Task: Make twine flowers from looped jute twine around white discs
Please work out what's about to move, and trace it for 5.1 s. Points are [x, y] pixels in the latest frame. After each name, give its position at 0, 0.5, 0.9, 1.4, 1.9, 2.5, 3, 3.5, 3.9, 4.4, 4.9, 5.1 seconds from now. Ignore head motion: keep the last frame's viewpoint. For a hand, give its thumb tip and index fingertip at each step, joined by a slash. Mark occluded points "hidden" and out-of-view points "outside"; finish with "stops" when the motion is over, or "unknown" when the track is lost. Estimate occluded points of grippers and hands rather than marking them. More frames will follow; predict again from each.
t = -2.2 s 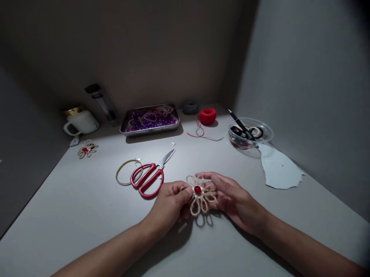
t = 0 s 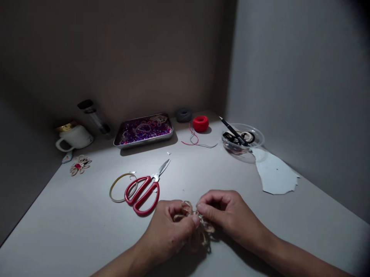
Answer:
twine flower with red gem and white disc backing: [197, 220] [195, 227] [197, 225] [198, 218] [198, 213] [200, 217] [200, 220] [197, 219] [197, 214] stops
left hand: [203, 217]/[194, 227] [201, 236]/[201, 240] [202, 234]/[199, 235] [201, 215]/[197, 224] [198, 212]/[195, 225] [194, 207]/[189, 214] [191, 202]/[188, 209] [194, 222]/[194, 230] [194, 208]/[193, 228] [196, 215]/[193, 226] [198, 215]/[194, 223] [199, 215]/[193, 224]
right hand: [196, 209]/[198, 215] [194, 216]/[195, 212] [194, 206]/[199, 215] [198, 205]/[201, 211] [199, 210]/[201, 210] [200, 215]/[202, 221] [200, 219]/[199, 224] [196, 224]/[197, 225] [199, 212]/[199, 217] [196, 214]/[198, 220] stops

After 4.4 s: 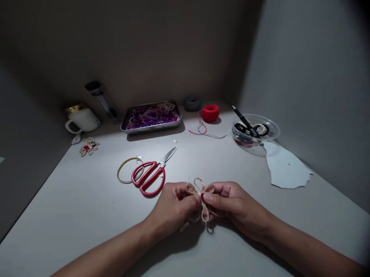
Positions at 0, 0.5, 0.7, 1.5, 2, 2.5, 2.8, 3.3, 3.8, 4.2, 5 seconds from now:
twine flower with red gem and white disc backing: [202, 199] [201, 198] [202, 199] [202, 192] [201, 199] [201, 202] [202, 200] [202, 199] [199, 196] [202, 200] [204, 220]
left hand: [201, 199]/[198, 208] [203, 199]/[199, 206] [205, 199]/[198, 207] [199, 195]/[194, 204] [209, 198]/[196, 206] [208, 198]/[195, 209] [206, 196]/[194, 205] [203, 191]/[194, 207] [200, 190]/[191, 206] [208, 198]/[197, 208] [200, 193]/[195, 204]
right hand: [203, 197]/[203, 204] [203, 199]/[202, 202] [202, 200]/[202, 202] [205, 193]/[207, 199] [208, 203]/[209, 205] [204, 204]/[209, 207] [205, 198]/[207, 205] [206, 194]/[210, 201] [203, 202]/[210, 204] [203, 200]/[207, 203] [208, 219]/[207, 219]

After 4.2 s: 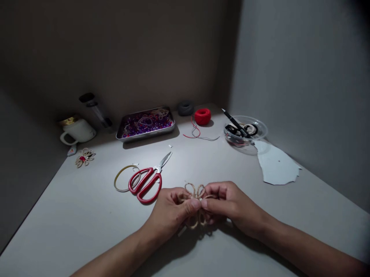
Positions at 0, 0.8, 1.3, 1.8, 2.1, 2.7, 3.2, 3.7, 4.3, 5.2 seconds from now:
twine flower with red gem and white disc backing: [197, 203] [201, 223] [201, 220] [196, 202] [198, 208] [200, 204] [198, 201] [196, 204] [197, 206] [194, 194]
left hand: [202, 200]/[194, 212] [196, 196]/[191, 207] [203, 207]/[198, 213] [197, 190]/[191, 200] [197, 193]/[191, 200] [197, 195]/[190, 210] [200, 199]/[197, 212] [201, 201]/[196, 213] [197, 203]/[195, 213] [194, 192]/[192, 201]
right hand: [198, 203]/[203, 205] [204, 221]/[204, 221] [205, 220]/[206, 220] [193, 212]/[197, 205] [197, 211]/[201, 210] [198, 211]/[198, 207] [197, 193]/[201, 203] [200, 191]/[201, 208] [198, 194]/[200, 205] [205, 182]/[205, 196]

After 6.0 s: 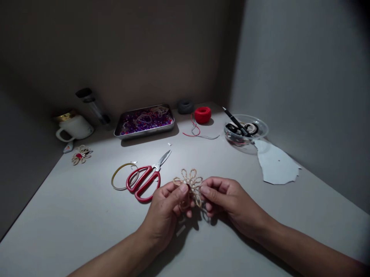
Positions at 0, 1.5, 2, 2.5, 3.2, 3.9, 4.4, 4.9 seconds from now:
twine flower with red gem and white disc backing: [188, 188] [198, 203] [200, 201] [202, 190] [201, 194] [198, 198] [207, 206] [197, 200]
left hand: [189, 185]/[190, 199] [203, 198]/[193, 213] [202, 195]/[192, 212] [192, 191]/[192, 198] [184, 186]/[187, 188] [187, 201]/[191, 188] [210, 224]/[220, 201] [177, 206]/[176, 175]
right hand: [199, 188]/[201, 195] [200, 211]/[196, 182] [200, 204]/[198, 182] [205, 187]/[205, 175] [202, 191]/[206, 177] [199, 206]/[197, 181] [201, 219]/[195, 178] [201, 199]/[195, 176]

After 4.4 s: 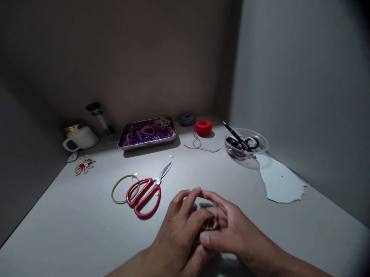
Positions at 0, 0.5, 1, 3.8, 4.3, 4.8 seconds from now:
twine flower with red gem and white disc backing: [208, 225] [200, 216] [200, 220] stops
left hand: [211, 245]/[221, 220] [177, 224]/[176, 190] [181, 215]/[185, 212] unknown
right hand: [201, 240]/[196, 192] [202, 217]/[196, 190] [215, 184]/[217, 184] [211, 195]/[207, 195] [218, 179]/[218, 182] [221, 188]/[219, 188]

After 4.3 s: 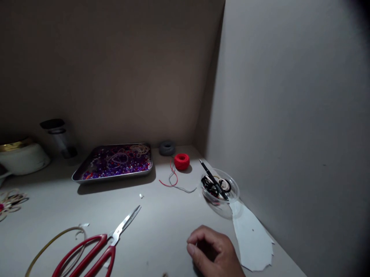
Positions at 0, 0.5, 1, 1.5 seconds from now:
right hand: [190, 244]/[190, 248] [193, 259]/[191, 257] [188, 269]/[185, 273] outside/[167, 272]

